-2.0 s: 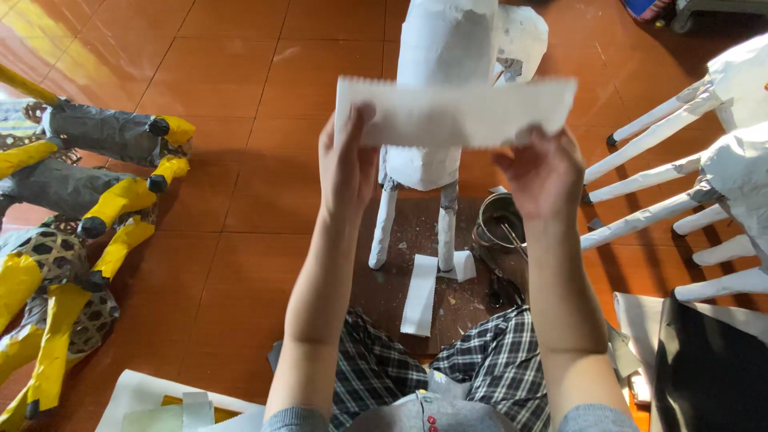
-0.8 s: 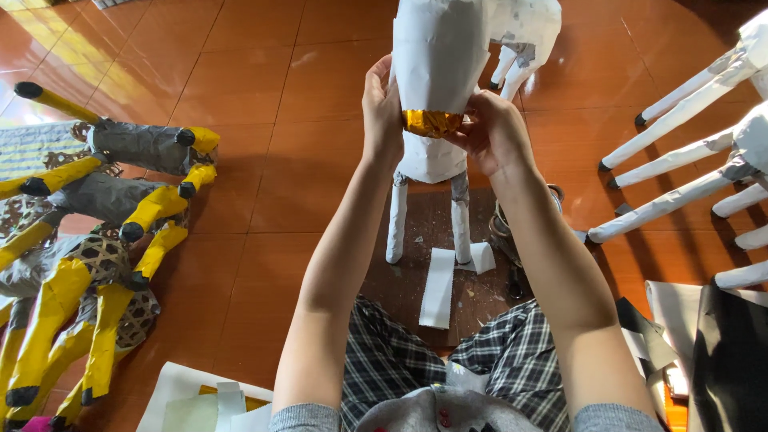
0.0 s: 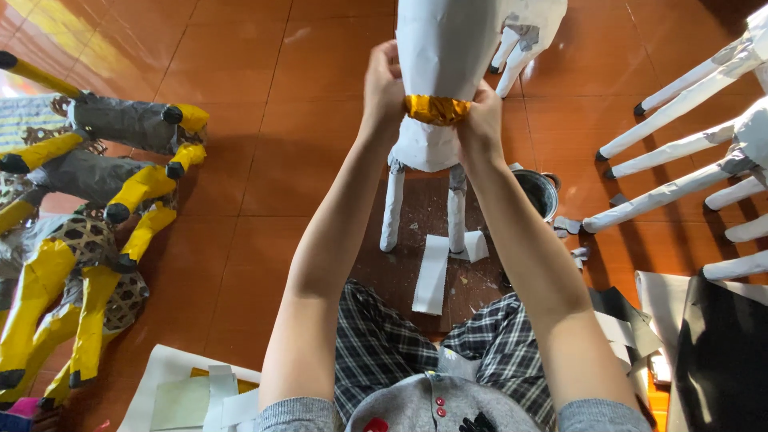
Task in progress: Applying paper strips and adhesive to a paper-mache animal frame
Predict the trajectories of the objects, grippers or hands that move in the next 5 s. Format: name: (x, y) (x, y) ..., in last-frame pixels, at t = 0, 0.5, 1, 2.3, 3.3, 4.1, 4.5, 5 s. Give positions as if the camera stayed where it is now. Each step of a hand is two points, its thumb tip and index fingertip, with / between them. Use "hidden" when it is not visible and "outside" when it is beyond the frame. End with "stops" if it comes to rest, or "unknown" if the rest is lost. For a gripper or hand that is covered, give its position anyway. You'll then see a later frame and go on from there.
white paper-mache horse with gold muzzle: (432, 130) (434, 129) (431, 133) (389, 191) (352, 211) (408, 162) (356, 128) (357, 157)
wide white paper strip: (442, 65) (446, 71) (439, 91) hidden hidden hidden hidden hidden
left hand: (407, 61)/(406, 44) (398, 41)/(410, 24) (407, 69)/(424, 83) (315, 219)/(326, 201) (325, 236)/(324, 228) (330, 242)/(320, 228) (284, 205)/(265, 195) (336, 262)/(336, 252)
right hand: (439, 96)/(441, 76) (493, 73)/(499, 32) (483, 70)/(451, 68) (426, 256)/(434, 240) (438, 203)/(447, 201) (423, 243)/(431, 229) (387, 245)/(400, 229) (400, 254)/(414, 237)

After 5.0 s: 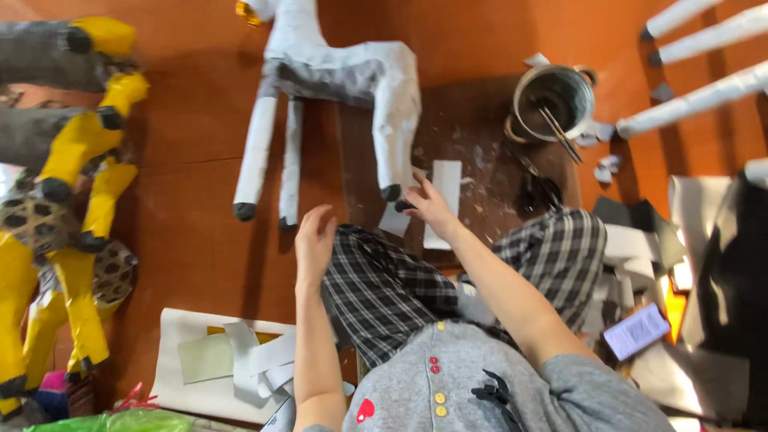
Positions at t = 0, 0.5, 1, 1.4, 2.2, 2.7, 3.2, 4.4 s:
white paper-mache horse with gold muzzle: (336, 72) (351, 61) stops
white paper scrap: (536, 60) (536, 60) (536, 60) (536, 60) (529, 61) (559, 77) (588, 92) (595, 177)
light grey paper scrap: (598, 132) (598, 132) (598, 132) (598, 132) (598, 132) (577, 124) (572, 129) hidden
left hand: (333, 219)/(330, 207) (327, 244)/(331, 239) (361, 226)/(361, 225) (358, 219)/(360, 227) (360, 224)/(361, 236) (360, 219)/(360, 232) (358, 214)/(362, 226) (363, 216)/(365, 218)
right hand: (404, 195)/(418, 172) (560, 187)/(556, 186) (579, 144)/(603, 127) (631, 81)/(653, 72) (531, 57)/(529, 64) (586, 113)/(596, 98) (571, 128)/(582, 119) (586, 179)/(586, 183)

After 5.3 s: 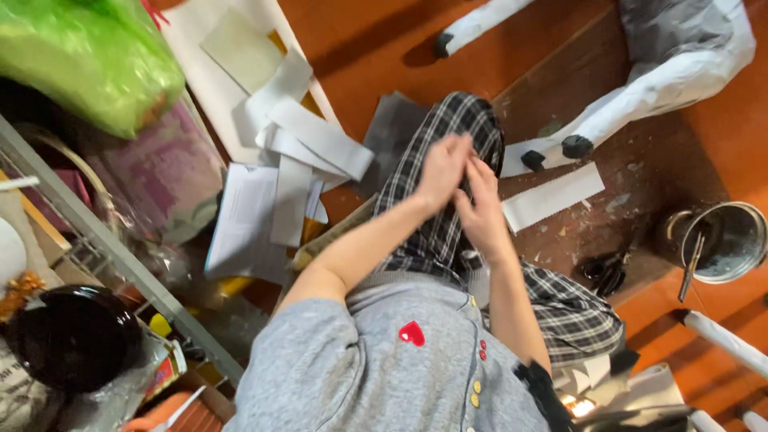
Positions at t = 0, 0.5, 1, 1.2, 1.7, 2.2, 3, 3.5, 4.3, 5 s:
stack of printed pages: (250, 222) (250, 222) (250, 222) (250, 222) (246, 218) (277, 141) (433, 193) (402, 203) (138, 199) (182, 179)
single printed sheet: hidden hidden hidden hidden hidden hidden (441, 184) (454, 204) (509, 233) (512, 205)
left hand: (466, 137)/(473, 154) (435, 169)/(433, 168) (407, 179)/(419, 183) (352, 166)/(360, 180) (216, 171)/(209, 177) (284, 174)/(269, 213) (379, 166)/(383, 161) (404, 167)/(386, 186) (67, 183)/(50, 209) (180, 128)/(177, 119)
right hand: (453, 190)/(462, 157) (461, 256)/(461, 249) (402, 206)/(398, 194) (372, 223)/(365, 194) (390, 219)/(387, 215) (395, 273)/(390, 261) (404, 236)/(408, 236) (422, 237)/(422, 234) (523, 266)/(518, 251) (507, 241)/(506, 223)

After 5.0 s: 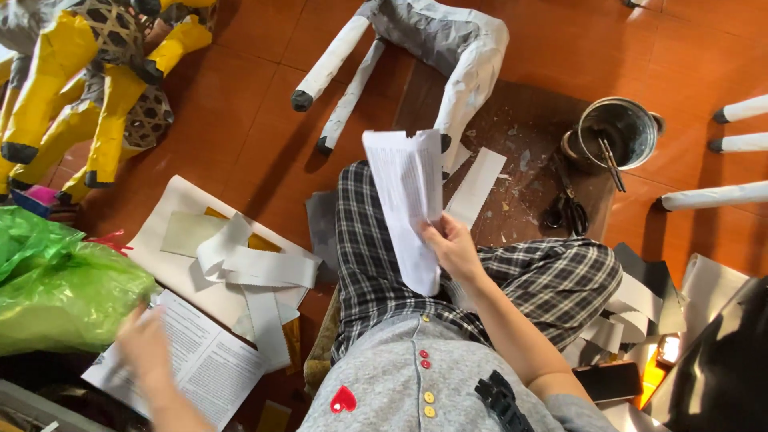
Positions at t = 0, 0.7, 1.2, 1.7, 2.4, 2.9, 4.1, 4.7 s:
white paper-mache horse with gold muzzle: (438, 36) (438, 36) (438, 36) (438, 36) outside (418, 90) (463, 101) (466, 98)
single printed sheet: (406, 204) (448, 238) (444, 257) (416, 245) (382, 234) (395, 233) hidden (452, 177)
left hand: (158, 311)/(154, 305) (427, 251)/(422, 250) (424, 211)/(435, 228) (436, 203)/(426, 188) (391, 229)/(386, 207) (401, 268)/(380, 224) (444, 183)/(440, 186) (444, 193)/(453, 184)
right hand: (421, 229)/(414, 219) (431, 250)/(434, 224) (480, 215)/(469, 232) (410, 197)/(416, 192) (412, 130)/(415, 98) (546, 202)/(548, 179) (524, 221)/(529, 195) (524, 222)/(529, 195)

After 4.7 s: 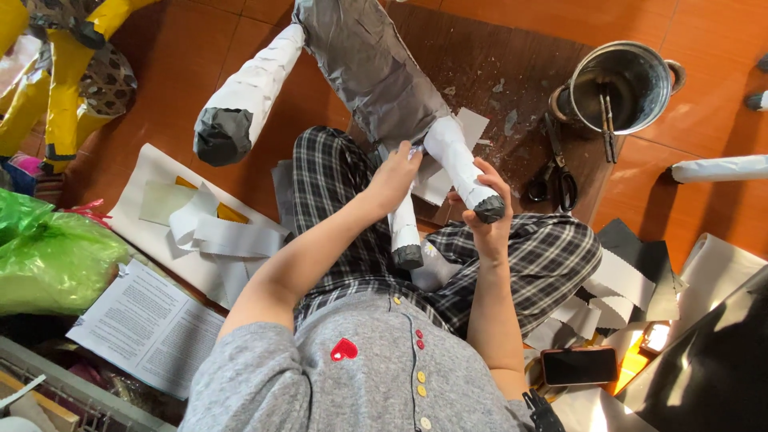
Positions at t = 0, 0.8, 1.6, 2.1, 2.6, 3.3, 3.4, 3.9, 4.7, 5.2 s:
white paper-mache horse with gold muzzle: (372, 70) (360, 49) (374, 109) (397, 107) (407, 104) (407, 106) stops
left hand: (406, 169)/(413, 160) (419, 101)/(432, 85) (341, 168)/(341, 128) (258, 19)/(251, 7) (268, 38)/outside (267, 31)/(275, 29) (295, 34)/(287, 27) (288, 37)/(281, 27) (276, 41)/(267, 53) (273, 41)/(266, 51)
right hand: (464, 213)/(479, 180) (458, 219)/(471, 183) (622, 206)/(616, 171) (601, 206)/(603, 172) stops

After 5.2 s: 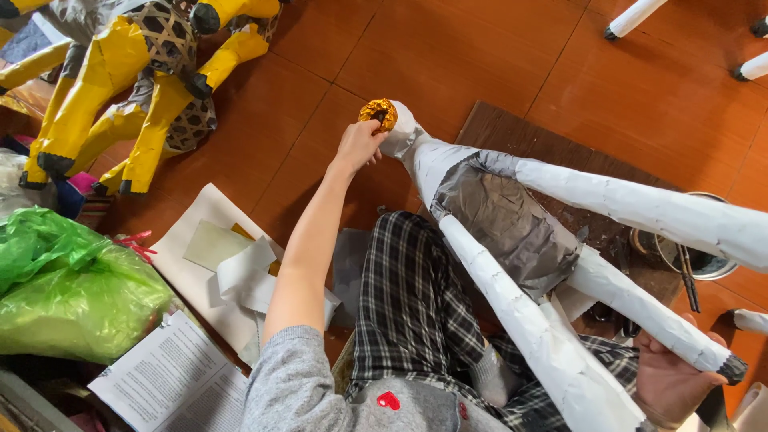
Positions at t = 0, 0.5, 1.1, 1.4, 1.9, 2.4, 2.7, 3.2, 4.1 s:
white paper-mache horse with gold muzzle: (504, 222) (500, 222) (507, 216) (508, 106) (508, 51) stops
short white paper strip: hidden hidden hidden hidden (484, 228) (497, 239) (528, 219) (513, 226) (511, 228)
thin glue brush: (689, 282) (689, 282) (689, 282) (689, 282) (689, 282) (685, 265) (658, 255) (549, 240) (538, 281)
left hand: (384, 136)/(376, 145) (366, 125)/(365, 122) (466, 270)/(490, 227) (403, 155)/(378, 137) (460, 237)/(451, 226) (477, 254)/(474, 248) (522, 245)/(523, 223) (500, 247)/(495, 234) (493, 240)/(487, 242)
right hand: (720, 378)/(708, 337) (716, 382)/(706, 337) (722, 365)/(729, 326) (586, 230)/(639, 202) (597, 227)/(596, 228) (662, 294)/(668, 286) (633, 276)/(630, 267) (546, 280)/(546, 262) (527, 329)/(528, 309)

